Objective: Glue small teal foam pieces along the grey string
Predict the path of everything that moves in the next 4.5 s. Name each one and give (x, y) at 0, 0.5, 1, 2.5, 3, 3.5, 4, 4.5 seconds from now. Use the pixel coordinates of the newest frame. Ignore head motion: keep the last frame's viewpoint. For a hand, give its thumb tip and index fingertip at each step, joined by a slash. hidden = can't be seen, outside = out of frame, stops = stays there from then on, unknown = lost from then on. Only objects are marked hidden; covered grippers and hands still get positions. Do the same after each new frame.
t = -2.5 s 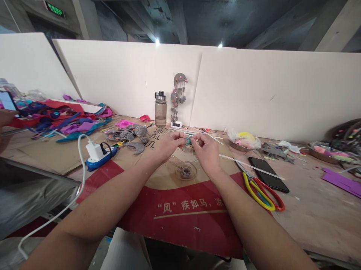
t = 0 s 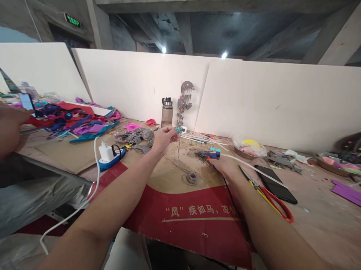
teal foam piece on grey string: (178, 130) (180, 131) (181, 132) (183, 133) (182, 132) (185, 133) (195, 142) (196, 144)
blue hot glue gun: (211, 155) (208, 138) (203, 139) (202, 141) (206, 149) (208, 156) hidden hidden
left hand: (180, 129)/(175, 132) (181, 130)/(176, 132) (184, 132)/(178, 134) (185, 131)/(179, 134) (184, 131)/(178, 134) (185, 134)/(180, 136) (192, 144)/(190, 143) (193, 144)/(190, 145)
right hand: (209, 158)/(214, 162) (203, 148)/(205, 138) (201, 151)/(201, 141) (199, 152)/(200, 145) unknown

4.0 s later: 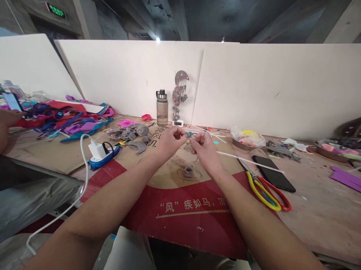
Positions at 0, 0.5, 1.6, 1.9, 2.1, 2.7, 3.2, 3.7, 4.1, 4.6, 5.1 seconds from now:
teal foam piece on grey string: (190, 135) (190, 137) (192, 139) (191, 140) (192, 140) (195, 140) (192, 143) (194, 143) (191, 144) (192, 141) (194, 143)
left hand: (186, 137)/(184, 137) (187, 138)/(184, 139) (190, 140)/(191, 139) (188, 141)/(189, 142) (187, 142)/(187, 143) (193, 143)/(193, 141) (189, 144)/(190, 146) (193, 146)/(193, 146) (188, 145)/(187, 146) (190, 143)/(188, 143) (192, 144)/(194, 144)
right hand: (190, 140)/(196, 138) (196, 137)/(197, 142) (197, 139)/(196, 141) (195, 141)/(195, 143) (195, 142)/(194, 143) (199, 141)/(200, 144) (196, 143)/(197, 146) (197, 143)/(199, 146) (193, 144)/(193, 146) (194, 141)/(194, 143) (198, 144)/(198, 147)

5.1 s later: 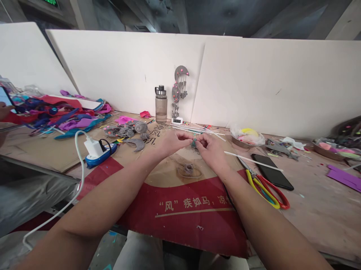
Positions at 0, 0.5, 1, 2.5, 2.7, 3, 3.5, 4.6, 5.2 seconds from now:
teal foam piece on grey string: (194, 141) (191, 140) (192, 139) (174, 120) (174, 119) (174, 122) (175, 123) (177, 123) (178, 124)
blue hot glue gun: (195, 148) hidden hidden (204, 148) (209, 136) (209, 125) (199, 129) stops
left hand: (192, 142)/(194, 142) (189, 141)/(189, 142) (191, 140)/(190, 141) (175, 119)/(172, 123) (175, 121)/(171, 125) (175, 123)/(170, 127) (177, 124)/(173, 128) (179, 124)/(175, 128) (179, 124)/(176, 128)
right hand: (198, 142)/(198, 145) (196, 143)/(196, 137) (196, 141)/(196, 142) (205, 151)/(207, 153) (207, 142)/(207, 144) (203, 137)/(205, 130) (196, 141)/(198, 131) (196, 142)/(196, 136) (196, 141)/(197, 135)

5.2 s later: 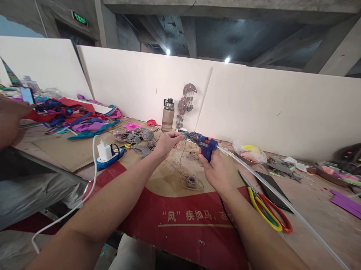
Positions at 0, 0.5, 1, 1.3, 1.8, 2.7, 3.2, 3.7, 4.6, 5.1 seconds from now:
teal foam piece on grey string: (186, 136) (186, 135) (185, 136) (185, 135) (184, 133) (198, 145) (197, 145) (197, 147) (197, 150) (200, 151)
blue hot glue gun: (205, 144) (205, 144) (206, 145) (206, 144) (209, 145) (220, 163) stops
left hand: (186, 137)/(183, 140) (187, 137)/(183, 140) (186, 136)/(182, 139) (186, 136)/(183, 140) (184, 134)/(180, 138) (193, 145)/(192, 147) (195, 146)/(193, 147) (193, 148)/(193, 150) (192, 150)/(192, 152) (198, 153)/(199, 156)
right hand: (201, 154)/(203, 148) (201, 154)/(202, 149) (201, 154)/(203, 148) (201, 154)/(203, 149) (203, 152)/(205, 149) (196, 149)/(205, 145) (202, 149)/(202, 151) (202, 149)/(203, 154) stops

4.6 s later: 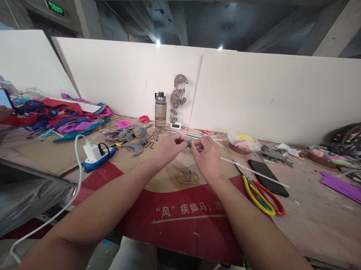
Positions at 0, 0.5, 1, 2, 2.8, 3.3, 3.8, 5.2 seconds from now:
teal foam piece on grey string: (189, 143) (193, 144) (190, 149) (176, 132) (154, 115) (159, 116) (178, 133) (175, 134)
blue hot glue gun: (212, 155) (212, 155) (212, 155) (212, 155) (212, 155) (212, 147) (211, 142) (193, 141)
left hand: (185, 144)/(185, 146) (190, 146)/(191, 149) (188, 150)/(189, 150) (177, 132)/(174, 134) (154, 115)/(151, 120) (160, 117)/(156, 121) (178, 135)/(174, 139) (176, 135)/(172, 138)
right hand: (194, 143)/(196, 149) (196, 143)/(196, 147) (193, 148)/(191, 150) (188, 151)/(183, 153) (185, 172)/(182, 184) unknown

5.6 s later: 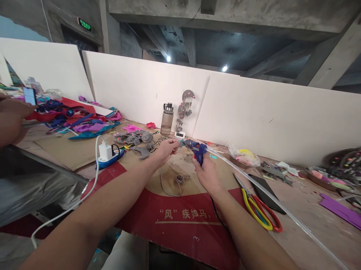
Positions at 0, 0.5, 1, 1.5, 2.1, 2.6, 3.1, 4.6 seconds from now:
teal foam piece on grey string: (181, 143) (181, 142) (180, 141) (181, 142) (181, 142) (180, 140) (190, 147) (195, 152)
blue hot glue gun: (197, 149) (198, 150) (198, 149) (197, 150) (198, 149) (206, 154) hidden hidden
left hand: (183, 143)/(178, 147) (183, 143)/(178, 146) (182, 142)/(177, 145) (183, 142)/(177, 146) (183, 142)/(178, 146) (181, 141)/(178, 143) (188, 148)/(188, 147) (197, 153)/(194, 152)
right hand: (194, 158)/(196, 151) (194, 158)/(195, 153) (194, 158)/(195, 152) (194, 158)/(196, 153) (195, 158)/(195, 152) (203, 159)/(205, 164) (196, 153)/(198, 154) (199, 154)/(199, 156)

